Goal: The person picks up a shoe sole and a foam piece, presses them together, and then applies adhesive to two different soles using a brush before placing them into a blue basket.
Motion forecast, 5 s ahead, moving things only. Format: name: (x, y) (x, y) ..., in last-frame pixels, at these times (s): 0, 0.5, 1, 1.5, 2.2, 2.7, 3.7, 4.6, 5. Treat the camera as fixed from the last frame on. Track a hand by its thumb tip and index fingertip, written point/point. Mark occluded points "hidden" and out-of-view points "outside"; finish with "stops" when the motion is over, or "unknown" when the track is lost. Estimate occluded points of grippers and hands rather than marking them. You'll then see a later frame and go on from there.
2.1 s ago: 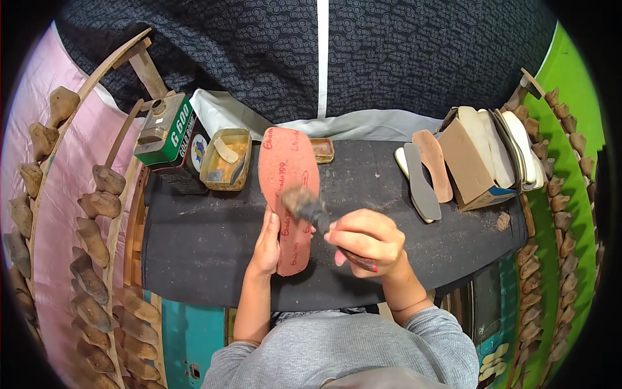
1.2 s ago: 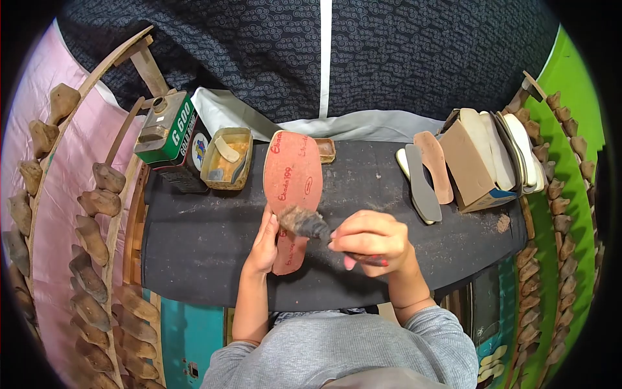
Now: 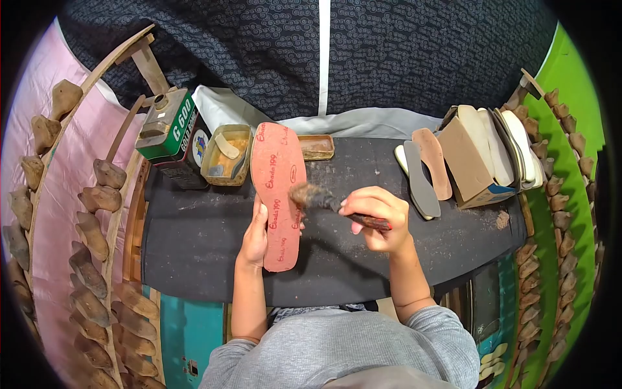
pink shoe sole with red lettering: (280, 195) (273, 205) (262, 212) (275, 210) (281, 208) stops
glue brush with red handle: (339, 207) (334, 143) (322, 147) (316, 148) (310, 178) (322, 195) (324, 194) (303, 175) (297, 178)
left hand: (263, 203)/(274, 184) (252, 211)/(271, 195) (238, 220)/(268, 204) (247, 213)/(283, 204) (254, 214)/(276, 204) (253, 213)/(272, 203) (252, 213)/(275, 203) (250, 214)/(292, 206) (254, 210)/(289, 201)
right hand: (343, 221)/(344, 209) (347, 149)/(346, 140) (326, 149)/(325, 143) (323, 158)/(319, 145) (318, 197)/(315, 182) (323, 213)/(321, 196) (332, 214)/(326, 201) (308, 193)/(304, 182) (305, 202)/(298, 188)

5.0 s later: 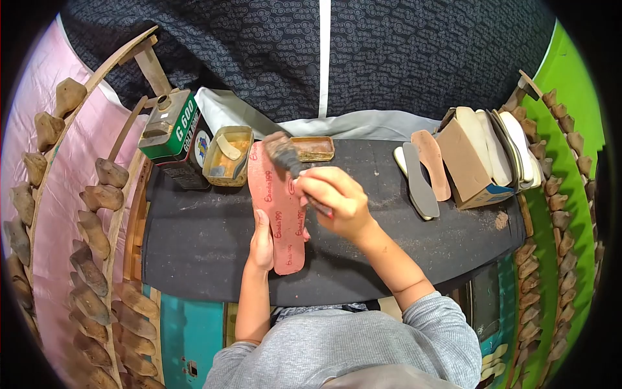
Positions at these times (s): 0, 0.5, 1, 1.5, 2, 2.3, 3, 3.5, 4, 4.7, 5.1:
pink shoe sole with red lettering: (282, 206) (275, 202) (273, 201) (270, 199) (244, 189) (245, 184) (248, 183) (245, 200) (247, 226) (261, 219) (282, 222)
glue brush with red handle: (298, 176) (302, 221) (296, 235) (302, 207) (305, 253) (301, 251) (313, 241) (343, 189) (319, 147) (331, 151) (317, 147)
left hand: (256, 209)/(290, 200) (247, 202)/(282, 195) (240, 201)/(282, 197) (240, 201)/(277, 185) (216, 195)/(253, 177) (215, 191)/(253, 169) (223, 187)/(248, 162) (214, 205)/(239, 177) (221, 229)/(241, 204) (234, 222)/(260, 200) (251, 223)/(289, 211)
right hand: (306, 200)/(299, 186) (307, 233)/(301, 221) (305, 250)/(297, 239) (304, 226)/(299, 213) (311, 264)/(305, 253) (309, 264)/(303, 253) (321, 256)/(315, 244) (352, 193)/(347, 183) (326, 148)/(324, 142) (332, 159)/(341, 145) (304, 213)/(305, 200)

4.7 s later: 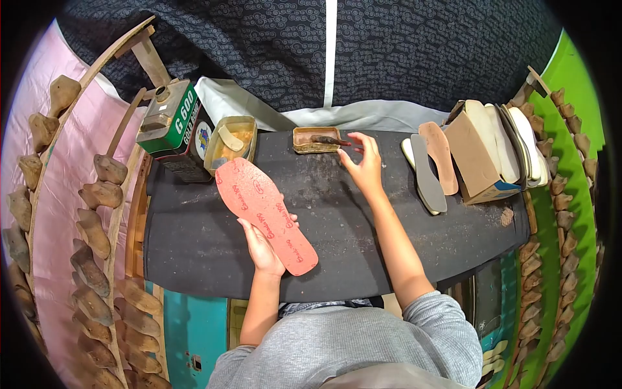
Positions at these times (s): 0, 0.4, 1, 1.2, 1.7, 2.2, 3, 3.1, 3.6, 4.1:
pink shoe sole with red lettering: (266, 215) (289, 218) (296, 258) (303, 289) outside outside outside outside (281, 379) (279, 379)
glue brush with red handle: (337, 142) (323, 138) stops
left hand: (238, 218)/(265, 194) (256, 219)/(296, 206) (303, 277)/(273, 260) (314, 306)/(284, 296) outside outside outside outside (296, 383)/(294, 383) (294, 383)/(293, 384)
right hand: (340, 151)/(350, 137) (311, 209)/(312, 195) (311, 251)/(302, 245) (317, 281)/(307, 272) outside/(284, 388) outside outside outside (272, 376)/(268, 372) (272, 374)/(270, 370)

